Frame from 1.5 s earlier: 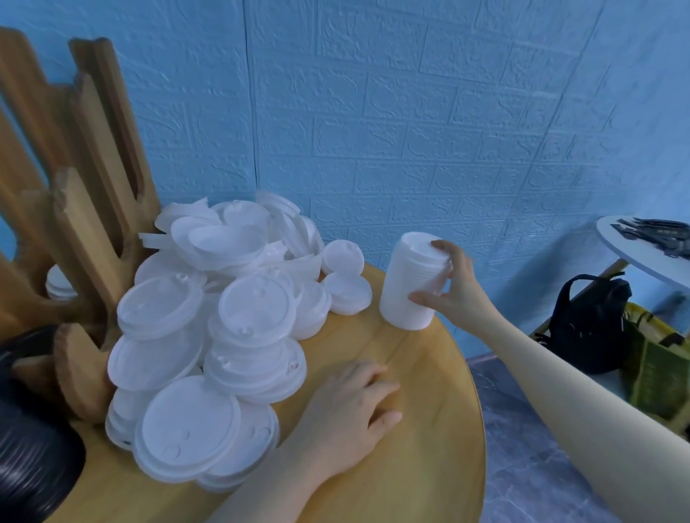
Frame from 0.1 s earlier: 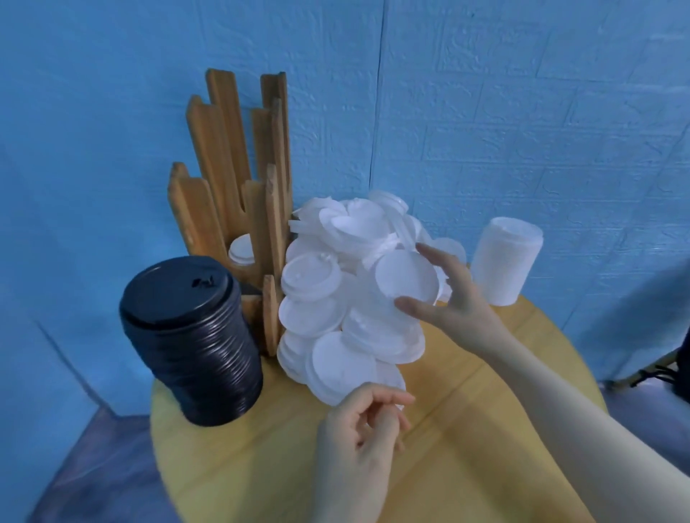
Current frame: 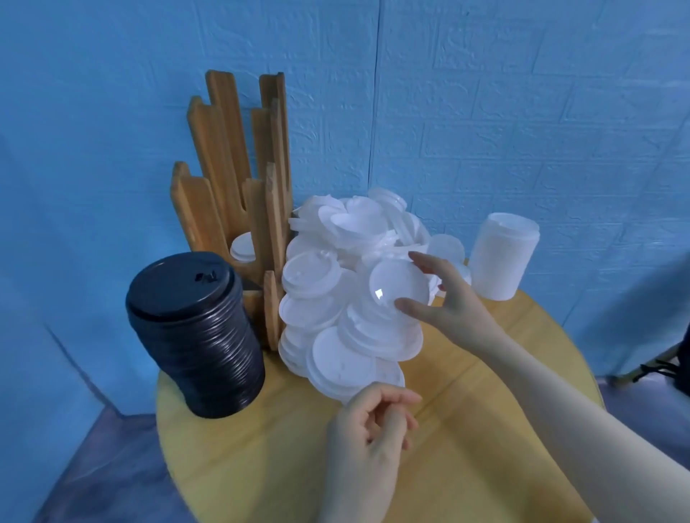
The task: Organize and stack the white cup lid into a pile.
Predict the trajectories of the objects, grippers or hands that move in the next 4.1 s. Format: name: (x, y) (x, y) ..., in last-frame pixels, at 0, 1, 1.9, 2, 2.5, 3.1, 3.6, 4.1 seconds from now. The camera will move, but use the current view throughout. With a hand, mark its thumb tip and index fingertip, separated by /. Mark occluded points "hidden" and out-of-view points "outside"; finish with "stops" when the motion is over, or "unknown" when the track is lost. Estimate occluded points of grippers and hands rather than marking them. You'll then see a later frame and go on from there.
small stack of white lids: (397, 286) (409, 418) (470, 393) (466, 393) (471, 398) (459, 389) (448, 371) (442, 375)
white cup lid: hidden (509, 337) (518, 374) (503, 375) (485, 390) (473, 387) (463, 369) hidden
white cup lid: hidden (455, 341) (455, 341) (455, 341) (455, 341) (458, 335) (513, 341) (480, 354)
left hand: (402, 410)/(428, 410) (444, 471)/(421, 407) (464, 352)/(492, 354) (458, 353)/(490, 356) (475, 372)/(488, 366) (468, 365)/(467, 337) (450, 358)/(458, 333) (466, 371)/(450, 327)
right hand: (395, 302)/(409, 253) (490, 378)/(492, 349) (523, 410)/(519, 347) (507, 409)/(493, 356) (488, 423)/(464, 384) (484, 377)/(463, 359) (547, 329)/(512, 331) (509, 340)/(494, 357)

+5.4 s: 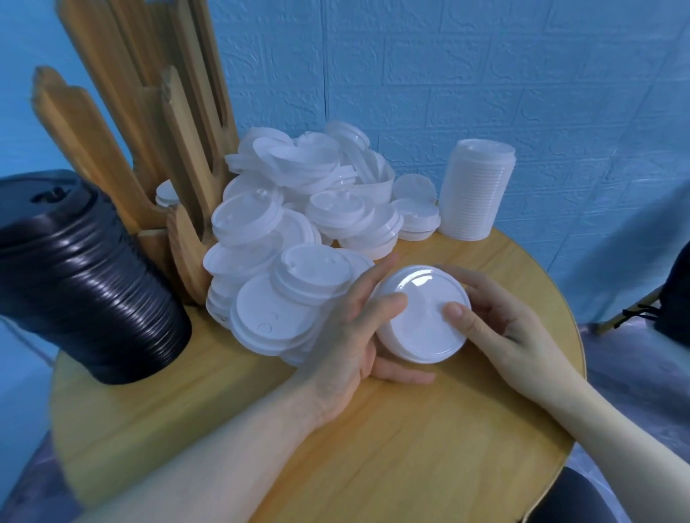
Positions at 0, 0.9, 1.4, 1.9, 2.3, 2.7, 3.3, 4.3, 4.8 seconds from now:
small stack of white lids: (420, 317) (281, 418) (260, 409) (241, 400) (236, 403) (184, 395) (215, 379) (232, 378) (229, 386)
white cup lid: (424, 312) (286, 411) hidden hidden hidden hidden hidden hidden hidden
white cup lid: (314, 273) (319, 269) (295, 314) (262, 379) (248, 387) (194, 378) hidden hidden hidden
white cup lid: (272, 312) (272, 312) (272, 312) (272, 312) (272, 312) (272, 309) (274, 314) (243, 360) (239, 374)
left hand: (409, 301)/(410, 257) (265, 423)/(280, 346) unknown
right hand: (453, 305)/(431, 271) (315, 283)/(330, 226) unknown

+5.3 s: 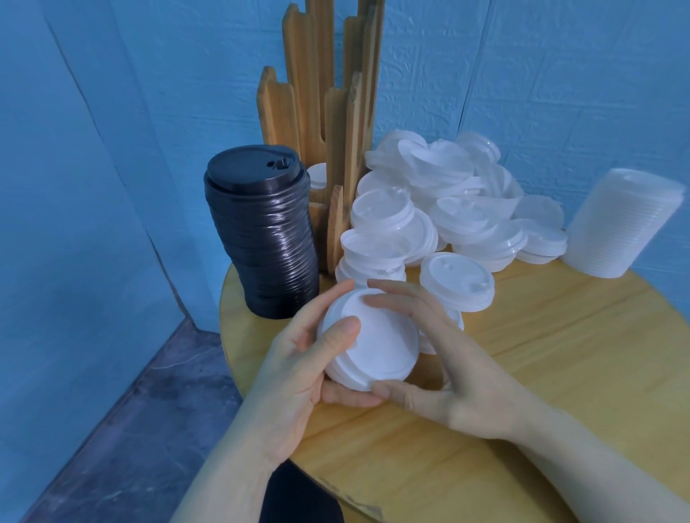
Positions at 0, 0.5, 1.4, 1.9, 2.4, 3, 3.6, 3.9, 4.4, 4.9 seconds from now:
small stack of white lids: (370, 340) (368, 341) (364, 328) (345, 325) (351, 327) (366, 333) (342, 314) (345, 316) (350, 319) (350, 319)
white cup lid: (376, 335) (372, 334) (368, 320) hidden hidden hidden hidden hidden hidden hidden
white cup lid: (457, 281) (457, 281) (463, 266) (390, 311) (389, 321) (375, 328) (345, 305) (348, 308) (353, 309) (353, 310)
left hand: (365, 324)/(363, 283) (365, 320)/(349, 269) (349, 318)/(349, 274) (365, 322)/(341, 269) (355, 328)/(347, 271) (350, 324)/(354, 275) (317, 308)/(320, 268) (323, 311)/(322, 268) (327, 312)/(328, 269) (328, 314)/(328, 270)
right hand: (368, 380)/(365, 299) (366, 385)/(364, 299) (442, 286)/(464, 249) (377, 348)/(398, 293) (370, 359)/(381, 349) (365, 375)/(370, 312) (423, 320)/(435, 277) (413, 346)/(412, 285) (420, 341)/(410, 286) (417, 345)/(412, 330)

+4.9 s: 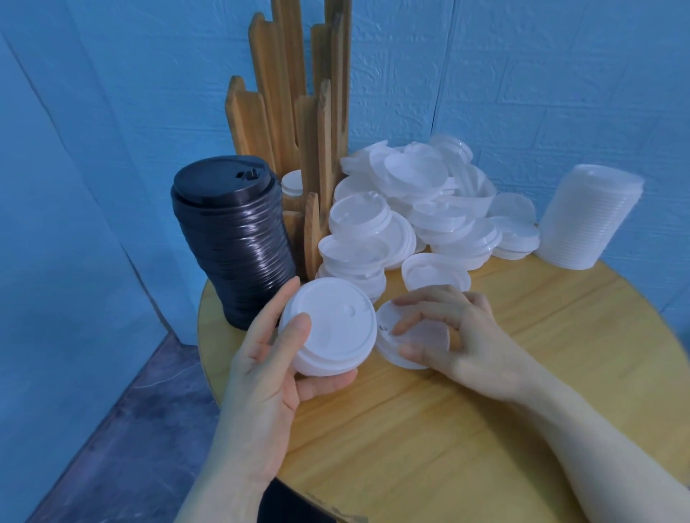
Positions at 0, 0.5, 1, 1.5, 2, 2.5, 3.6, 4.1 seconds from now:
small stack of white lids: (329, 327) (328, 326) (330, 326) (330, 326) (338, 338) (353, 340) (385, 349) (424, 348)
white cup lid: (412, 333) (412, 328) (407, 327) (417, 307) (336, 333) (350, 332) (397, 319) (445, 300)
white cup lid: (436, 273) (436, 273) (436, 273) (436, 273) (436, 273) (436, 273) (439, 277) (480, 261)
left hand: (305, 323)/(305, 279) (306, 320)/(305, 280) (307, 321)/(308, 279) (304, 319)/(309, 281) (292, 296)/(335, 278) (335, 321)/(339, 282) (405, 385)/(367, 296) (439, 387)/(409, 297)
right hand: (398, 348)/(392, 333) (401, 344)/(397, 301) (401, 348)/(394, 286) (396, 323)/(405, 271) (349, 373)/(344, 294) (342, 400)/(343, 291) (442, 307)/(440, 302) (509, 272)/(508, 273)

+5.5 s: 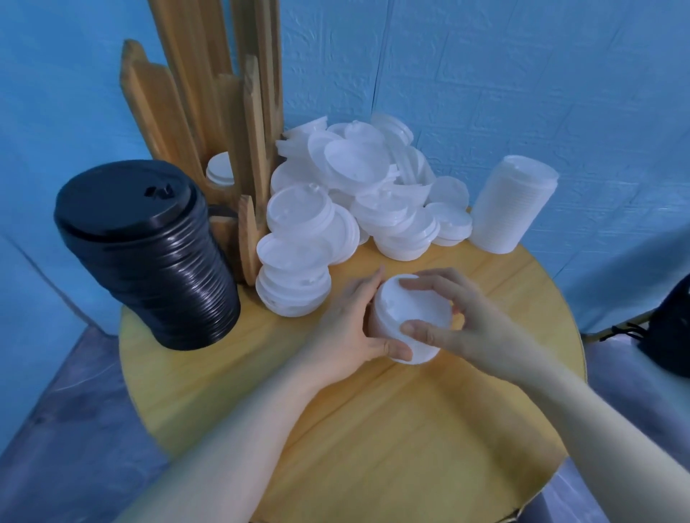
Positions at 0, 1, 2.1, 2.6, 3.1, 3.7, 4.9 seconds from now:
small stack of white lids: (411, 320) (398, 327) (394, 315) (392, 324) (395, 317) (396, 315) (394, 311)
white cup lid: (415, 305) (398, 308) (401, 298) hidden hidden hidden hidden
white cup lid: (357, 162) (357, 162) (429, 247) (413, 290) (399, 294) stops
left hand: (409, 350)/(382, 261) (411, 351)/(386, 281) (413, 338)/(378, 254) (404, 336)/(393, 261) (399, 347)/(369, 252) (407, 332)/(385, 264) (402, 331)/(374, 248)
right hand: (400, 326)/(398, 285) (406, 326)/(384, 295) (467, 255)/(449, 237) (429, 281)/(427, 266) (419, 317)/(392, 283) (411, 321)/(389, 297) (449, 209)/(441, 203)

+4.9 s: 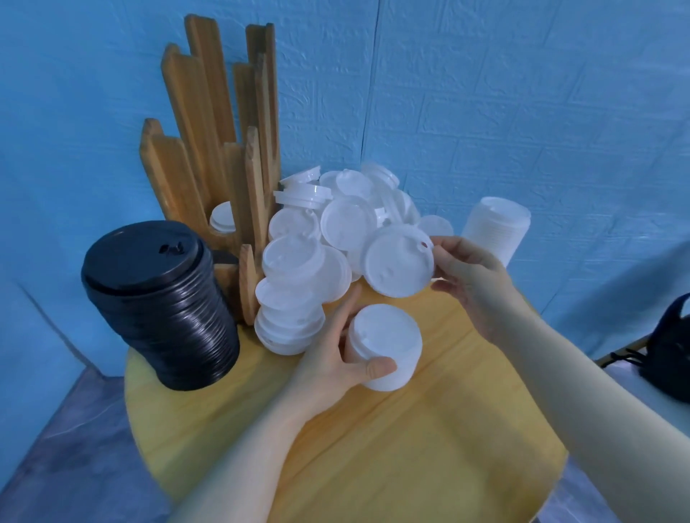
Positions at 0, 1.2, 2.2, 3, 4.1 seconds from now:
white cup lid: (398, 260) (397, 329) (380, 330) stops
white cup lid: hidden (402, 268) (402, 268) (396, 266) (409, 290)
left hand: (391, 366)/(363, 287) (397, 365)/(372, 294) (400, 359)/(370, 293) (396, 365)/(373, 300) (395, 370)/(374, 301)
right hand: (429, 250)/(421, 245) (396, 312)/(375, 296) (385, 356)/(366, 333) (395, 275)/(395, 244) (416, 313)/(419, 265)

